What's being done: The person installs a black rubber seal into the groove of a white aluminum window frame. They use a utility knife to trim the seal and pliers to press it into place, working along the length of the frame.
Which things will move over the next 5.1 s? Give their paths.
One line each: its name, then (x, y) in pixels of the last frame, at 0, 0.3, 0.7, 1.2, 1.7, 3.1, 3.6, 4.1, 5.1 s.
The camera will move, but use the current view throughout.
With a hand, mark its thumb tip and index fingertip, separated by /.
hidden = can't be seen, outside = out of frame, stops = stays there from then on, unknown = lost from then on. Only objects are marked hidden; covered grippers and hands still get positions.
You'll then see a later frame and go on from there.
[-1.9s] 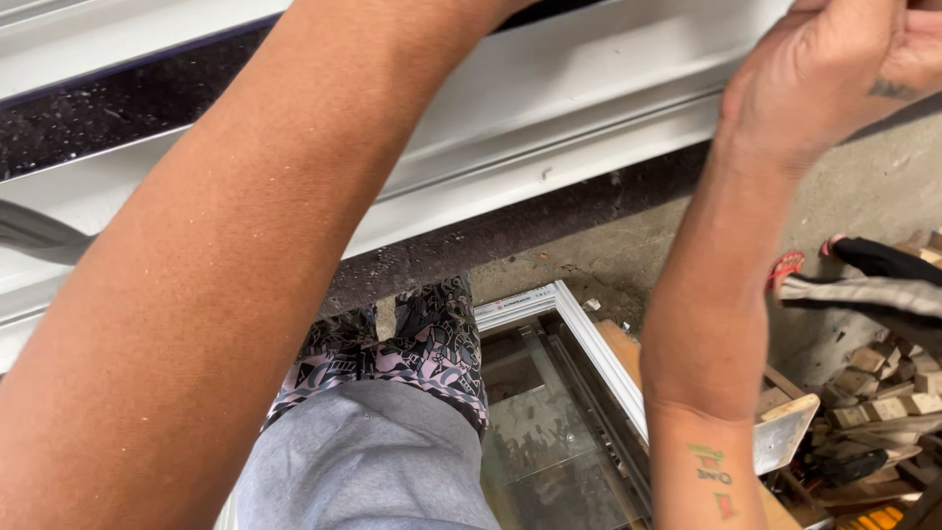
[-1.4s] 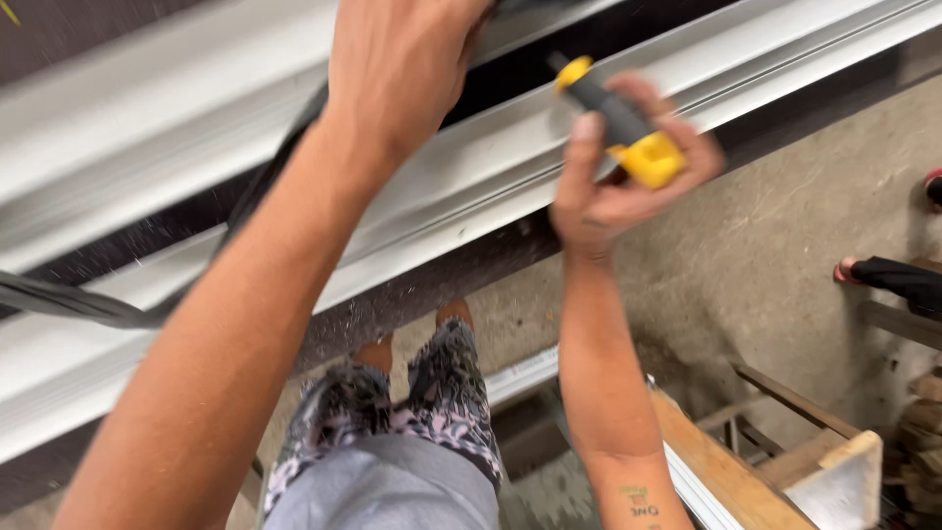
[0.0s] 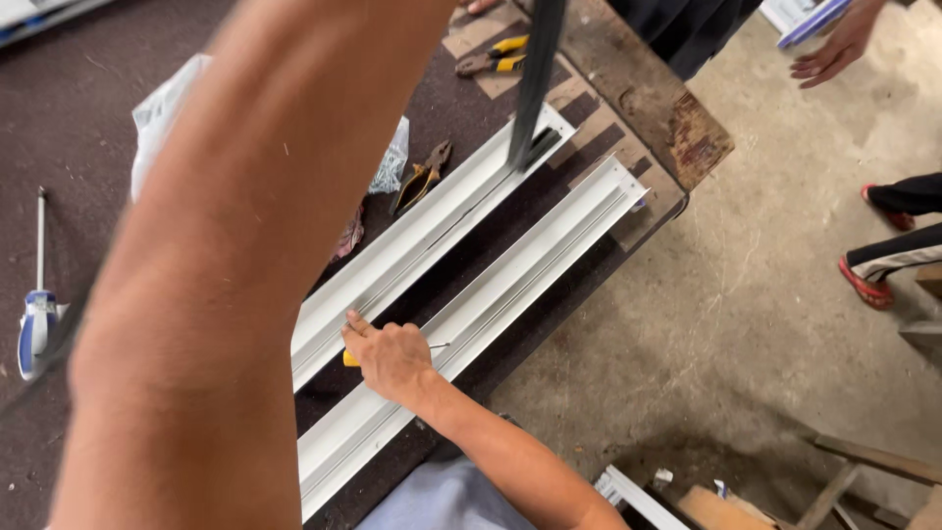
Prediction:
yellow and black screwdriver: (380, 353) (375, 352) (460, 279) (494, 233) stops
long black rubber seal: hidden hidden hidden (486, 307) (455, 339) (436, 251) (407, 233) (423, 241) (392, 219)
thin black rubber sliver: (453, 225) (453, 225) (453, 225) (453, 225) (453, 225) (520, 172) (484, 203) (462, 227) hidden
right hand: (372, 350)/(353, 327) (372, 350)/(351, 322) (432, 291)/(444, 250) (540, 163)/(551, 128) (565, 139)/(560, 139) (561, 141)/(564, 131) (559, 140)/(562, 133) (557, 141)/(561, 132) (491, 199)/(498, 189)

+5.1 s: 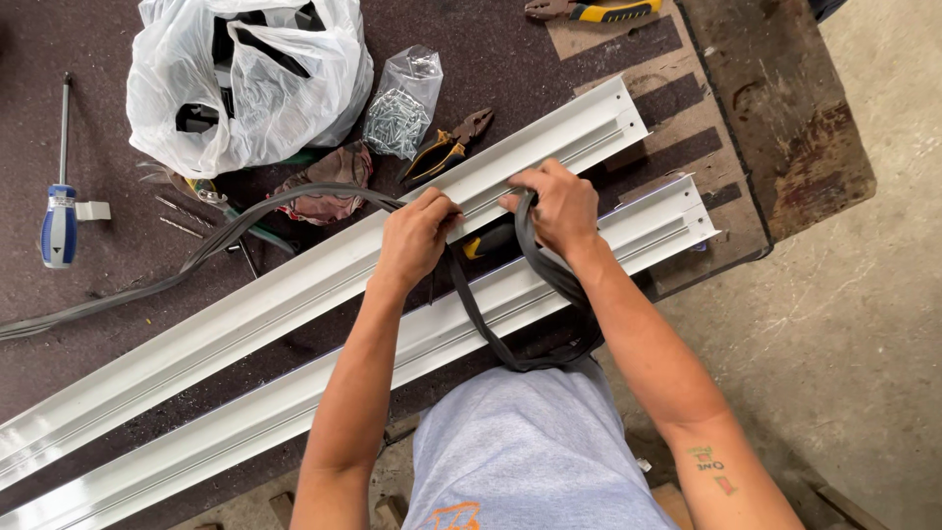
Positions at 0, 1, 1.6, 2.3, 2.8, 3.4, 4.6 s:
long black rubber seal: (386, 202) (355, 185) (270, 190) (211, 267) (214, 335) (239, 320) (238, 327)
left hand: (454, 218)/(450, 214) (75, 299)/outside (249, 210)/(242, 196) (111, 325)/(127, 310) (290, 313)/(271, 281) (359, 270)/(355, 266) (373, 304)/(373, 293)
right hand: (503, 202)/(519, 188) (513, 202)/(523, 176) outside (455, 255)/(439, 234) (444, 225)/(437, 234) (412, 253)/(409, 248) (443, 267)/(421, 230)

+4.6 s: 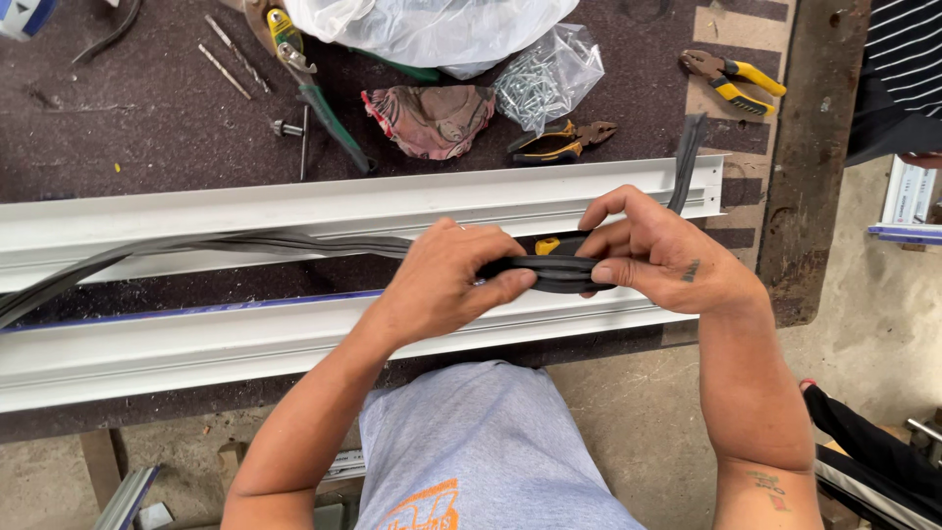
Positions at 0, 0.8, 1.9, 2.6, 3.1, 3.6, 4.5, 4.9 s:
long black rubber seal: (331, 246) (326, 230) (524, 218) (525, 203) (466, 216) (421, 159) (73, 271) (65, 269)
green-handled tin snips: (293, 59) (293, 59) (293, 59) (293, 59) (293, 59) (293, 59) (293, 59) (329, 78)
left hand: (530, 288)/(519, 272) (469, 316)/(459, 294) (466, 211)/(459, 193) (456, 199)/(450, 187) (424, 221)/(426, 196) (628, 329)/(629, 294) (366, 284)/(377, 277) (353, 294)/(365, 278)
right hand: (595, 274)/(584, 229) (627, 301)/(631, 235) (720, 290)/(701, 231) (764, 288)/(743, 206) (723, 304)/(728, 238) (708, 311)/(733, 259) (341, 150)/(350, 11) (379, 145)/(371, 45)

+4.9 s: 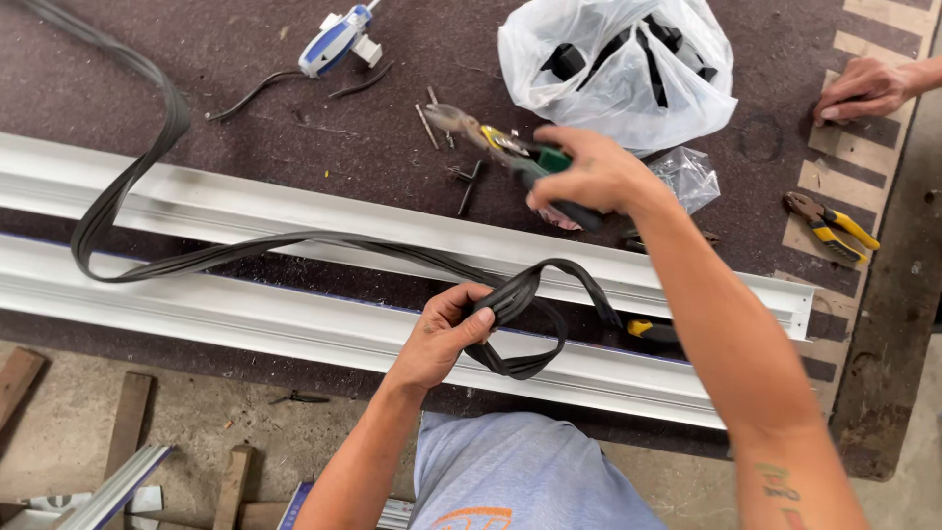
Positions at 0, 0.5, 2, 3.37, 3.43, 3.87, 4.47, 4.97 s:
long black rubber seal: (302, 237) (372, 234) (360, 235) (614, 325) (677, 339) (731, 305) outside (901, 233)
green-handled tin snips: (515, 150) (617, 389) (598, 353) (784, 198) stops
left hand: (492, 314)/(500, 305) (554, 292)/(556, 291) (555, 300)/(558, 292) (668, 369)/(688, 293) (655, 352)/(678, 280) (647, 297)/(658, 286) (831, 292)/(856, 258) (763, 333)/(767, 322)
right hand: (542, 205)/(546, 134) (660, 480)/(626, 387) (645, 432)/(626, 348) (932, 364)/outside outside unknown

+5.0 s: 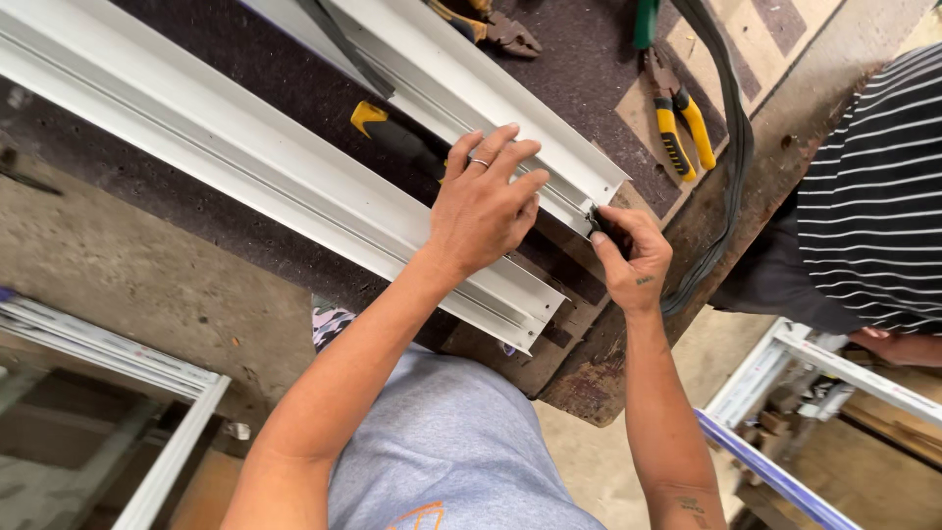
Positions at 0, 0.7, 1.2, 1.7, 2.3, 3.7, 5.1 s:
long black rubber seal: (739, 125) (718, 107) (713, 93) (705, 84) (716, 94) (710, 80) (708, 64)
left hand: (531, 198)/(540, 181) (529, 196)/(536, 180) (530, 194)/(534, 182) (535, 189)/(531, 182) (536, 188)/(533, 181) (535, 187)/(528, 192) (536, 190)/(527, 199)
right hand: (598, 237)/(605, 212) (596, 236)/(598, 215) (587, 232)/(595, 212) (580, 214)/(588, 206) (597, 225)/(601, 222) (597, 225)/(620, 234) (602, 217)/(639, 225)

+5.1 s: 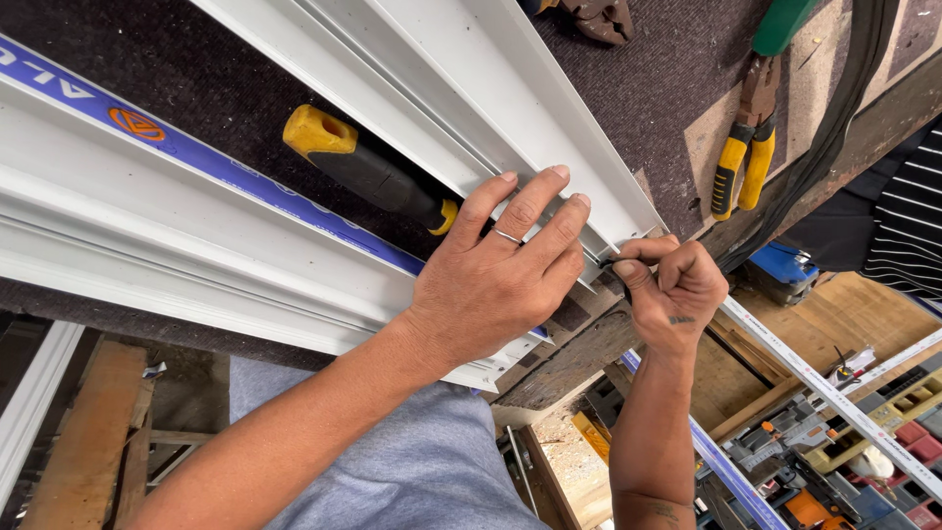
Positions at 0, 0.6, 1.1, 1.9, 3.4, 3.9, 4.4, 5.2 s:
long black rubber seal: (839, 110) (833, 114) (837, 123) (852, 197) (852, 206) (870, 219) (934, 290) (933, 320)
left hand: (567, 252)/(551, 257) (568, 251)/(552, 256) (567, 254)/(550, 252) (563, 253)/(548, 254) (558, 253)/(551, 250) (539, 259)/(588, 230) (222, 42)/outside outside
right hand: (620, 257)/(662, 284) (620, 257)/(660, 287) (611, 255)/(639, 291) (611, 293)/(621, 288) (605, 280)/(613, 286) (592, 267)/(600, 270) (598, 274)/(602, 274) (569, 230)/(568, 234)

